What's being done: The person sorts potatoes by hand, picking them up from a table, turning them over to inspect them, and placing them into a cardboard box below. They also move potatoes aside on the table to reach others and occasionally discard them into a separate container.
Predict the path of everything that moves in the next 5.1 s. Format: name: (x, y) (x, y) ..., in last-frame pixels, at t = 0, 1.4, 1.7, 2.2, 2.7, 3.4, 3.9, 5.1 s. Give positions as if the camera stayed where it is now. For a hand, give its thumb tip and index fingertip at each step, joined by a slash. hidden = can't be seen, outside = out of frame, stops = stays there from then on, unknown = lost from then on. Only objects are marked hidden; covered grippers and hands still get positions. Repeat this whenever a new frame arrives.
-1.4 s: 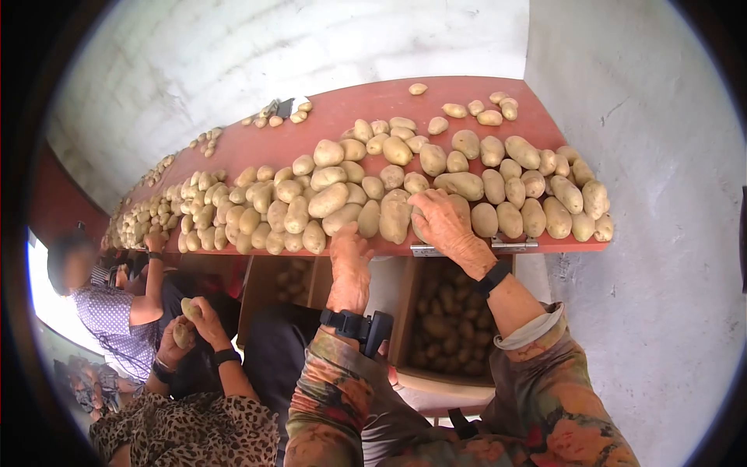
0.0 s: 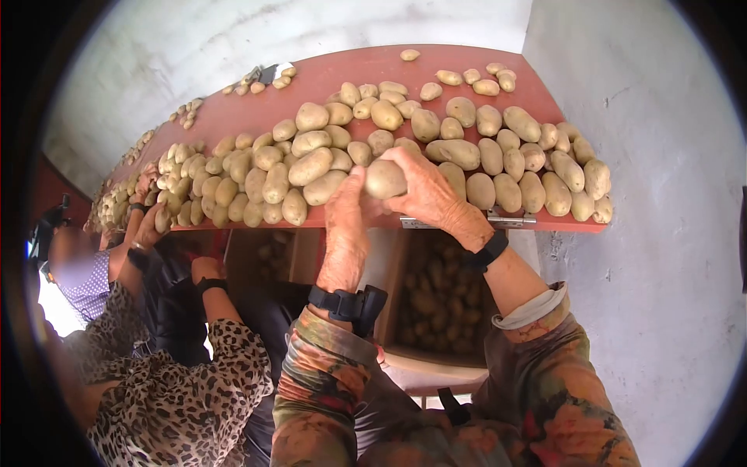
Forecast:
large oblong potato: (385, 179) (387, 187) (387, 187) (382, 185) (382, 190) (367, 208) (383, 214) hidden
left hand: (359, 168)/(369, 171) (343, 172)/(351, 174) (347, 173)/(349, 172) (351, 181)/(349, 185) (360, 177)/(371, 180) (345, 181)/(360, 167) (355, 177)/(366, 171) (436, 244)/(434, 231)
right hand: (393, 198)/(386, 159) (424, 196)/(425, 191) (411, 186)/(412, 169) (393, 180)/(399, 158) (388, 183)/(381, 167) (368, 177)/(361, 153) (388, 158)/(372, 151) (424, 194)/(407, 174)

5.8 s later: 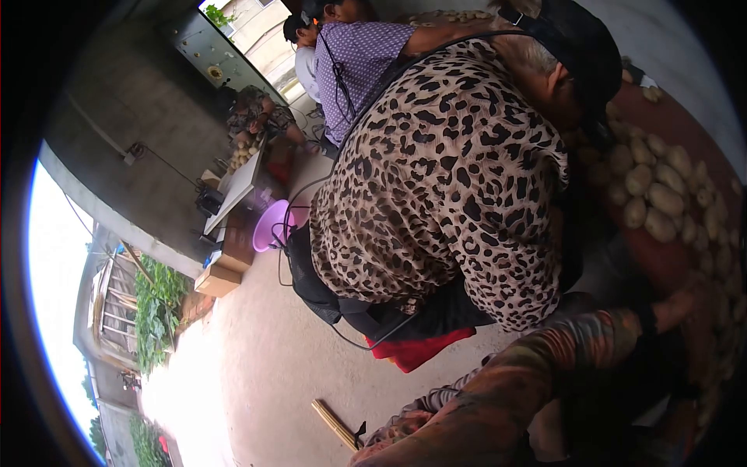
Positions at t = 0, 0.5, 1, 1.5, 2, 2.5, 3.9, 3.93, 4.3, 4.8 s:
long pale potato: hidden hidden (707, 285) (693, 291) (698, 312) (685, 337) hidden hidden hidden hidden
left hand: (703, 295)/(706, 288) (701, 256)/(703, 256) (699, 251)/(697, 250) (700, 251)/(700, 263) (712, 283)/(710, 290) (710, 317)/(704, 317) (720, 311)/(717, 315) (720, 311)/(717, 315) (721, 310)/(719, 313) (720, 295)/(717, 292)
right hand: (674, 293)/(677, 273) (693, 295)/(701, 280) (697, 296)/(709, 276) (709, 278)/(709, 263) (713, 314)/(723, 303) (708, 319)/(717, 301) (702, 321)/(711, 305) (701, 322)/(710, 305) (702, 321)/(712, 307) (708, 342)/(716, 331)

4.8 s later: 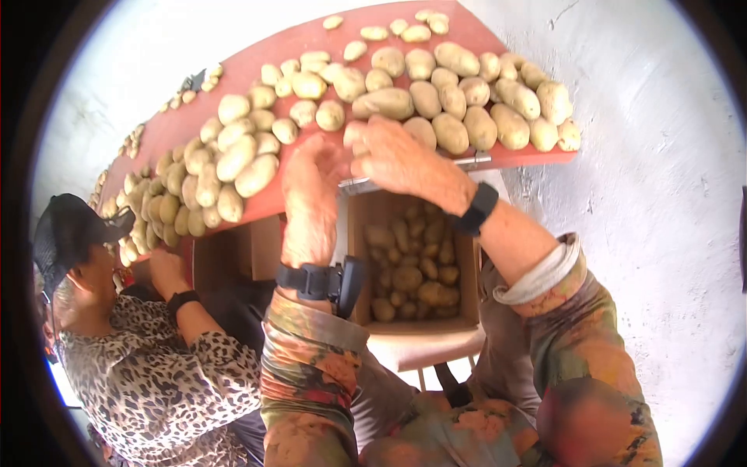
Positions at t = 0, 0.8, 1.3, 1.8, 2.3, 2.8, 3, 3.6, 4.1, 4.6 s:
long tan potato: hidden hidden hidden (351, 213) (368, 221) (360, 223) (345, 220) (330, 205) (345, 232) (352, 239)
left hand: (312, 137)/(321, 134) (372, 256)/(377, 252) (355, 287)/(362, 279) (363, 279)/(369, 274) (390, 267)/(397, 263) (372, 233)/(390, 229) (357, 223)/(372, 214) (310, 208)/(340, 188) (313, 207)/(349, 193) (322, 205)/(359, 197)
right hand: (359, 167)/(356, 148) (386, 197)/(379, 178) (361, 209)/(354, 191) (354, 225)/(342, 207) (372, 234)/(365, 212) (358, 233)/(348, 216) (341, 227)/(331, 210) (301, 216)/(296, 202) (303, 214)/(300, 202) (309, 224)/(302, 207)

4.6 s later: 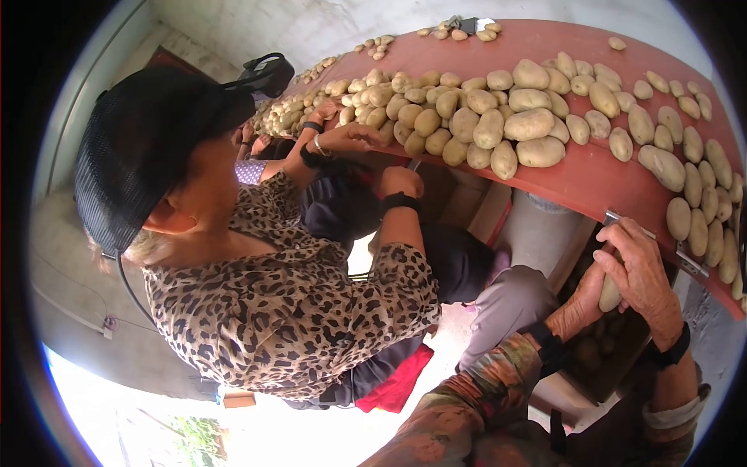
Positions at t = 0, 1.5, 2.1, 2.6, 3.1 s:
round tan potato: (678, 218) (678, 218) (679, 222) (678, 220) (623, 268)
left hand: (608, 239)/(633, 250) (616, 258)/(624, 264) (625, 267)/(627, 269) (617, 258)/(622, 263) (612, 242)/(630, 238)
right hand: (607, 257)/(611, 238) (705, 209)/(711, 192) (680, 241)/(689, 205) (684, 245)/(690, 216) (622, 297)/(632, 251)

